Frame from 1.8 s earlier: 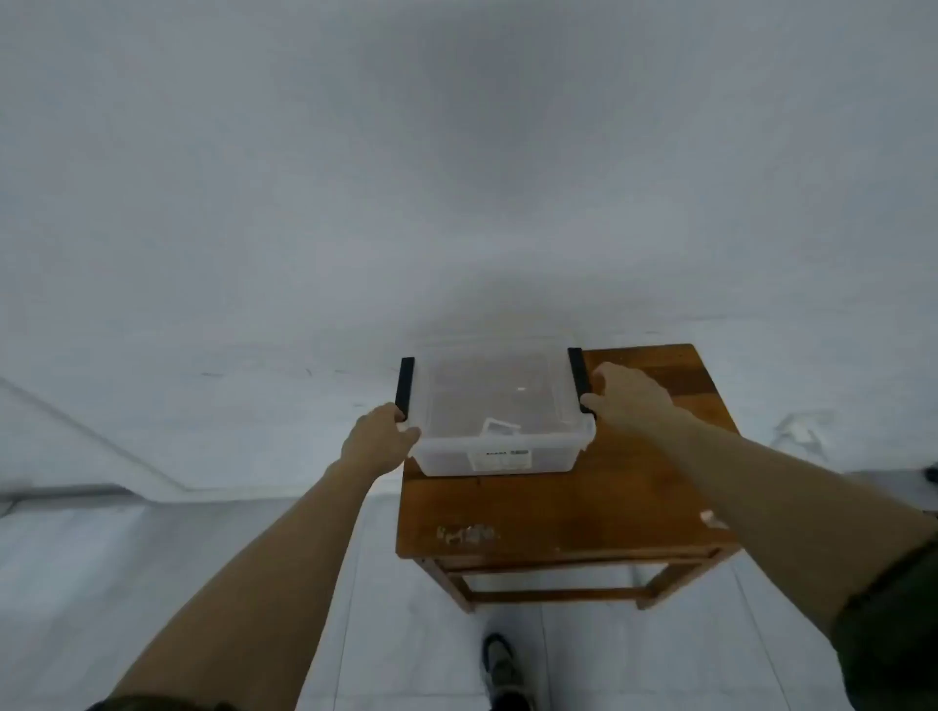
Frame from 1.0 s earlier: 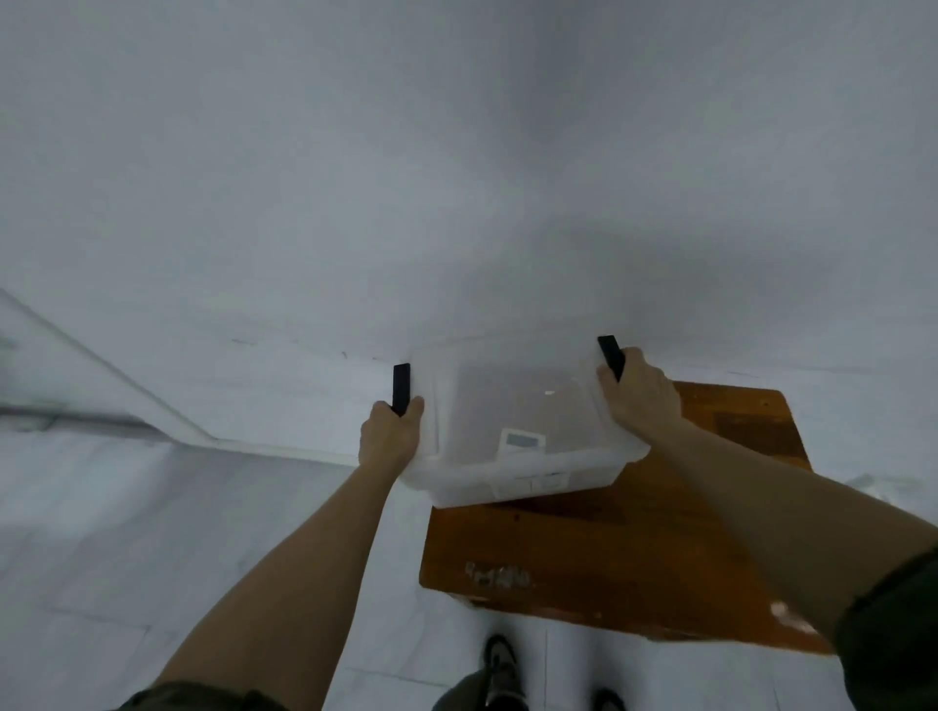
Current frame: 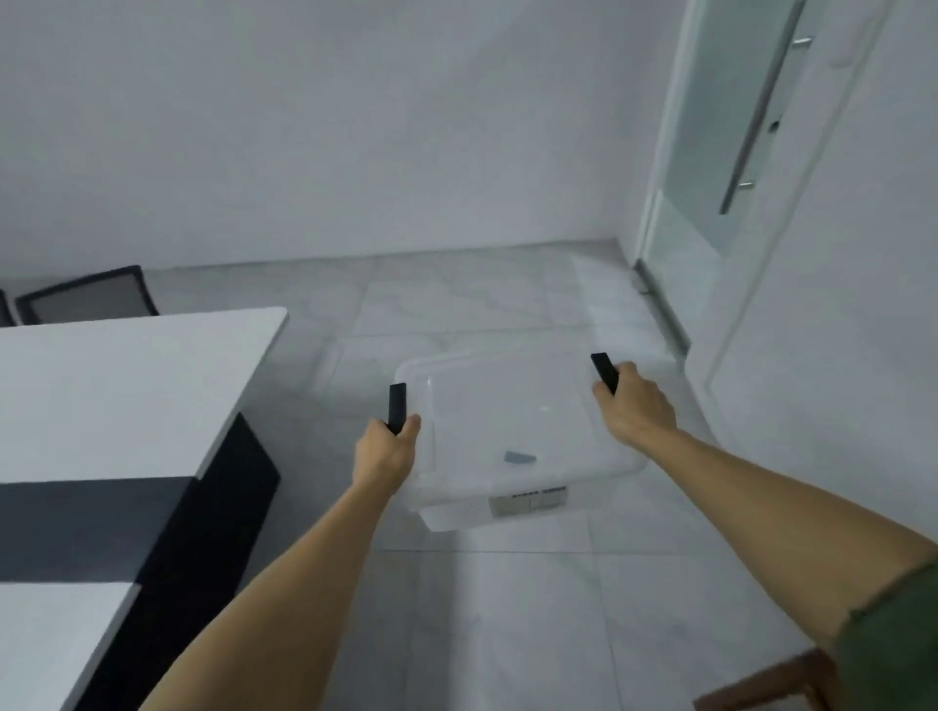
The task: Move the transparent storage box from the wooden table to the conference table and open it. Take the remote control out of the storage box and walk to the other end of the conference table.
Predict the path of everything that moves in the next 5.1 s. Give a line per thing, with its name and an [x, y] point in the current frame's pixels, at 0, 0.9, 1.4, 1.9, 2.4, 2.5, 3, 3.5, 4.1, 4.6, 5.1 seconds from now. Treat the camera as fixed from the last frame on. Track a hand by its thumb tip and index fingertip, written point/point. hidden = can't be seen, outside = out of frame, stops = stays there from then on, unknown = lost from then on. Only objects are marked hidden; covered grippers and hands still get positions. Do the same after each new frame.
transparent storage box with black latches: [514, 444] [166, 443] outside outside outside stops
transparent box lid: [511, 421] [142, 428] outside outside outside outside outside outside outside outside outside
small white remote with digital display: [519, 463] [193, 457] [22, 576] outside outside outside outside stops
left hand: [413, 416]/[400, 438] [37, 502]/[38, 537] outside outside outside outside outside outside outside outside outside
right hand: [599, 380]/[615, 384] [190, 353]/[205, 346] outside/[18, 453] outside outside outside outside outside outside outside outside

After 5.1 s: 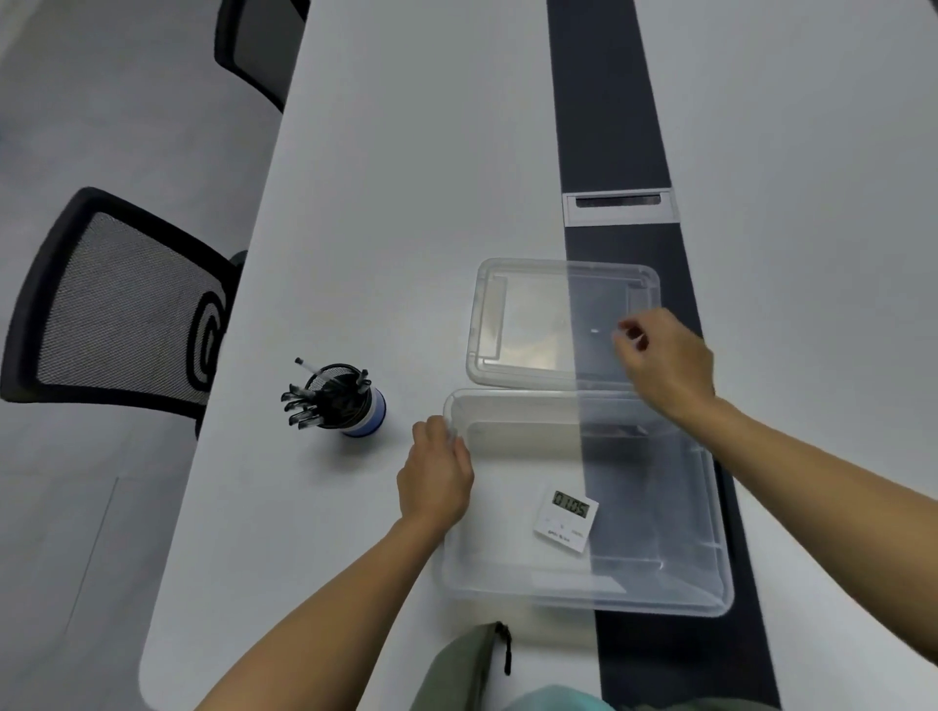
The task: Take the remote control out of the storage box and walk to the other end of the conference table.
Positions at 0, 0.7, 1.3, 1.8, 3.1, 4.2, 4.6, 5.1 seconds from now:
small white remote with digital display: [566, 519] [559, 516] [560, 515] [572, 492] outside hidden hidden outside
left hand: [454, 437]/[444, 436] [453, 437]/[439, 434] [450, 451]/[431, 437] [446, 451]/[429, 430] outside unknown
right hand: [618, 330]/[623, 326] [558, 539]/[585, 490] [556, 546]/[592, 494] [569, 522]/[584, 470] unknown

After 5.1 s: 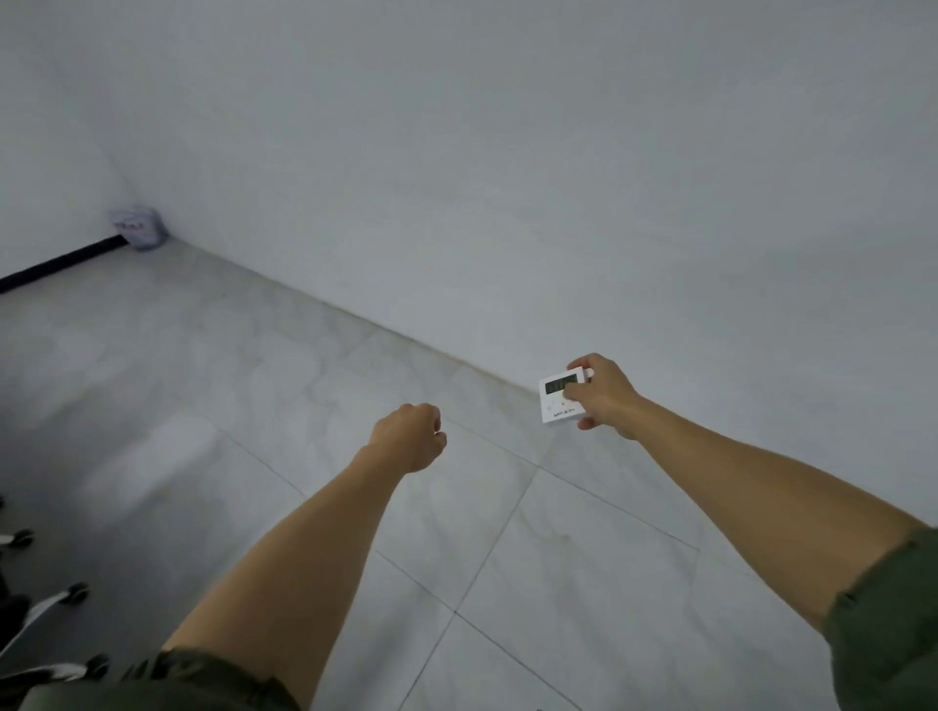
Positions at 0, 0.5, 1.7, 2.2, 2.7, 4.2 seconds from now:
small white remote with digital display: [563, 394] [445, 278] [221, 193] [168, 172] [118, 157] outside
left hand: [442, 430]/[434, 427] [372, 304]/[365, 307] [171, 211]/[167, 216] [124, 188]/[120, 194] [72, 171]/[70, 177] outside
right hand: [569, 391]/[569, 370] [448, 273]/[445, 263] [222, 188]/[218, 184] [168, 166]/[164, 164] [118, 152]/[115, 150] outside

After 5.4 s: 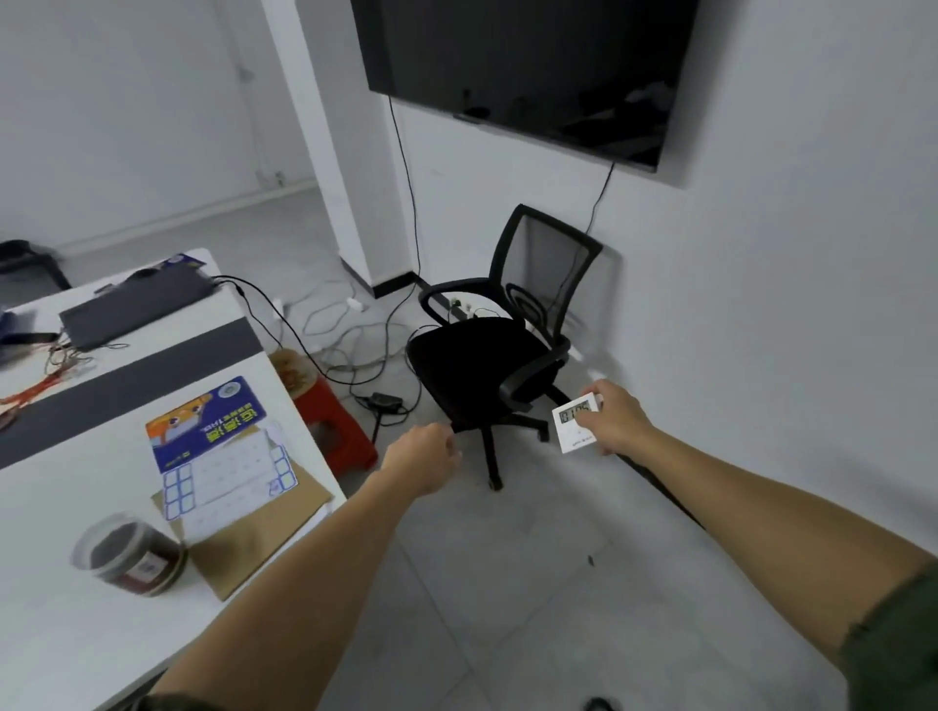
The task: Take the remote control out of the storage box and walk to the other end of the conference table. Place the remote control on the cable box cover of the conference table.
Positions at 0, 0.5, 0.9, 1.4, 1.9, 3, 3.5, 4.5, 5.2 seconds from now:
small white remote with digital display: [576, 422] [462, 303] [357, 290] [249, 292] [133, 323] [42, 374] [15, 356] [44, 366] [104, 378]
left hand: [458, 451]/[449, 452] [385, 335]/[382, 342] [291, 321]/[287, 329] [201, 333]/[192, 342] [124, 354]/[121, 370] [11, 362]/[20, 369] [4, 331]/outside [14, 350]/[27, 361] [71, 377]/[79, 373]
right hand: [581, 415]/[580, 399] [461, 291]/[457, 283] [355, 278]/[350, 272] [244, 280]/[237, 275] [125, 307]/[111, 307] [62, 335]/[16, 360] [18, 317]/[39, 343] [69, 338]/[31, 351] [110, 337]/[77, 358]

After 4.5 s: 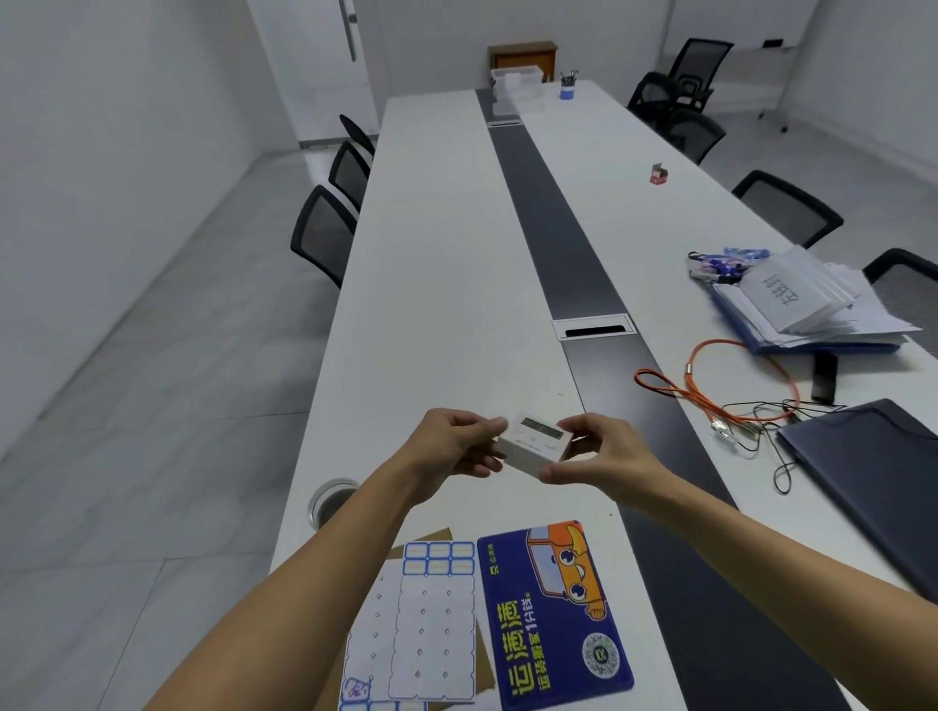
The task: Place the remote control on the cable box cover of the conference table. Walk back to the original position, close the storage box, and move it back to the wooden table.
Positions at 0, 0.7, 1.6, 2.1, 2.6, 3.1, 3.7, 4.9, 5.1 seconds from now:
small white remote with digital display: [532, 444] [513, 507] [627, 407] [617, 406] [599, 381] [601, 382] [601, 382] hidden hidden
left hand: [499, 424]/[504, 434] [487, 478]/[497, 485] [531, 429]/[517, 416] [537, 431]/[515, 409] [534, 439]/[513, 415] [522, 435]/[513, 420] [435, 408]/[429, 404] outside outside
right hand: [539, 475]/[555, 430] [533, 529]/[528, 481] [616, 410]/[646, 398] [625, 385]/[644, 391] [609, 368]/[614, 374] [613, 384]/[618, 394] [507, 388]/[514, 384] outside outside

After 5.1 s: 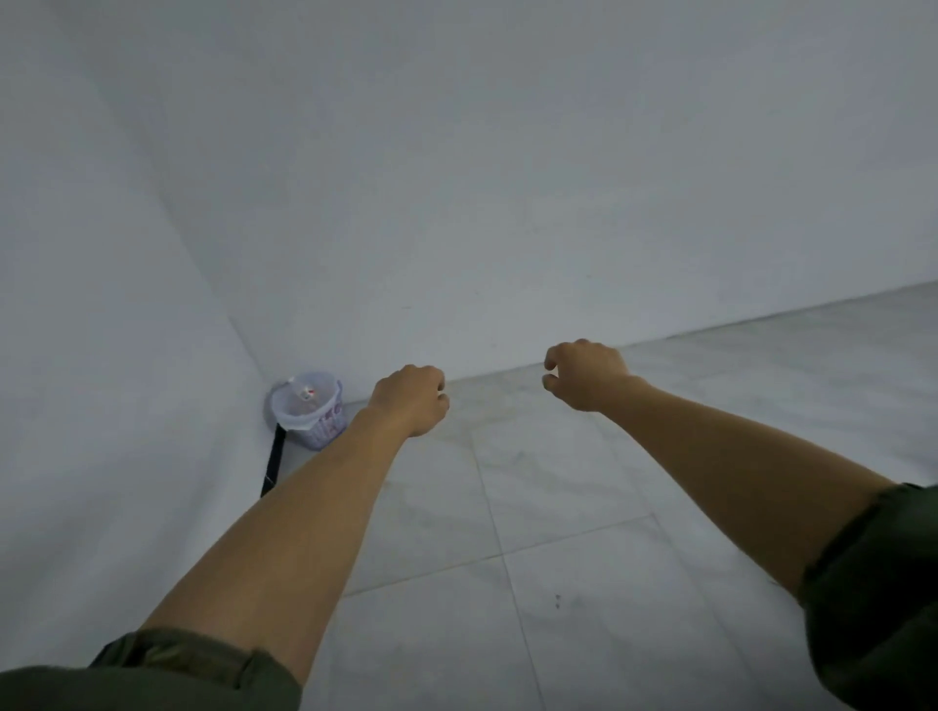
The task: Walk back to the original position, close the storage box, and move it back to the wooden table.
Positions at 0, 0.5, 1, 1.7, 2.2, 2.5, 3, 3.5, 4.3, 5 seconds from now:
left hand: [444, 391]/[436, 386] [478, 276]/[478, 275] [607, 234]/[607, 233] [752, 185]/[753, 185] [872, 175]/[874, 176] outside outside outside outside outside
right hand: [549, 373]/[553, 366] [564, 278]/[572, 276] [681, 241]/[691, 239] [827, 199]/[839, 202] outside outside outside outside outside outside

